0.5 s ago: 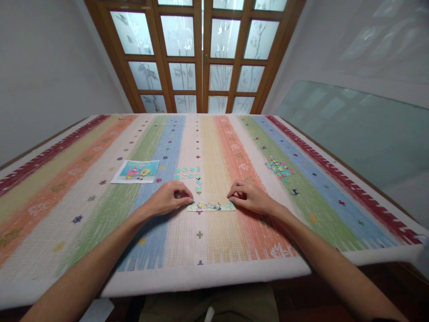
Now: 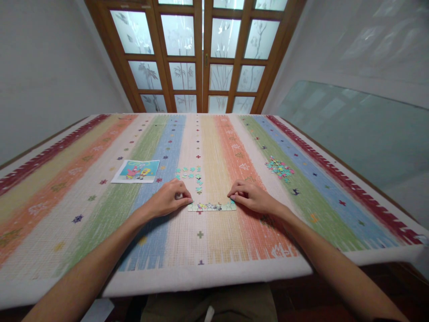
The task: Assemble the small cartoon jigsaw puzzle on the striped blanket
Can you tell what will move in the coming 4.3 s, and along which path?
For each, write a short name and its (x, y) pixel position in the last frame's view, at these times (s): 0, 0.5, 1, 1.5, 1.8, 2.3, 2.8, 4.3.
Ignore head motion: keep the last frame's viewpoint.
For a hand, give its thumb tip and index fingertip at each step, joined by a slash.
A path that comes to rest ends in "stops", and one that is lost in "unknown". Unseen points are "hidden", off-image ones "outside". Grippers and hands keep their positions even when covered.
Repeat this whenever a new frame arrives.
left hand: (192, 200)/(189, 203) (189, 202)/(186, 204) (189, 204)/(189, 205) (189, 204)/(187, 205) (171, 180)/(172, 180) (182, 193)/(183, 191) (172, 185)/(172, 185) (176, 193)/(175, 192)
right hand: (232, 197)/(229, 201) (237, 203)/(237, 201) (235, 206)/(236, 203) (236, 205)/(237, 204) (240, 195)/(235, 200) (241, 195)/(235, 200) (241, 195)/(235, 200) (202, 193)/(200, 193)

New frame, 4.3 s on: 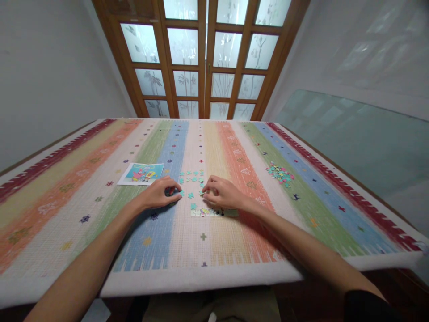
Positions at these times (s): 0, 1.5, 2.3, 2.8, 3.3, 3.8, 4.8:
turquoise jigsaw piece: (190, 195) (226, 195) (225, 196) (226, 196) (227, 196) (232, 198) (234, 200)
left hand: (180, 196)/(179, 194) (180, 177)/(177, 178) (206, 200)/(206, 202) (197, 192)/(202, 193) (198, 196)/(201, 199) (204, 198)/(208, 194) (172, 180)/(176, 180)
right hand: (205, 196)/(203, 196) (228, 196)/(226, 196) (229, 197)/(226, 197) (231, 195)/(227, 196) (228, 199)/(229, 198) (235, 199)/(234, 199) (235, 201)/(233, 202)

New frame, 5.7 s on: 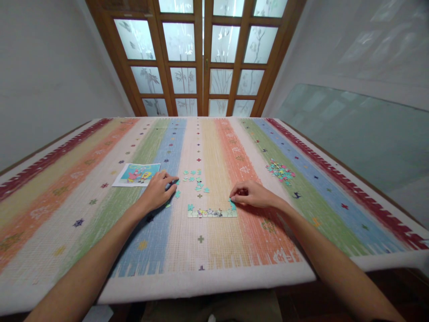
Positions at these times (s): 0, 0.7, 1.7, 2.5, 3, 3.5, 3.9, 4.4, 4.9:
turquoise jigsaw piece: (178, 194) (191, 200) hidden (191, 207) stops
turquoise jigsaw piece: (206, 190) (206, 190) (206, 190) hidden hidden hidden (191, 198) stops
left hand: (176, 185)/(178, 182) (189, 198)/(192, 198) (196, 202)/(199, 199) (189, 194)/(190, 194) (187, 191)/(187, 194) (188, 194)/(188, 198) (189, 201)/(193, 203) stops

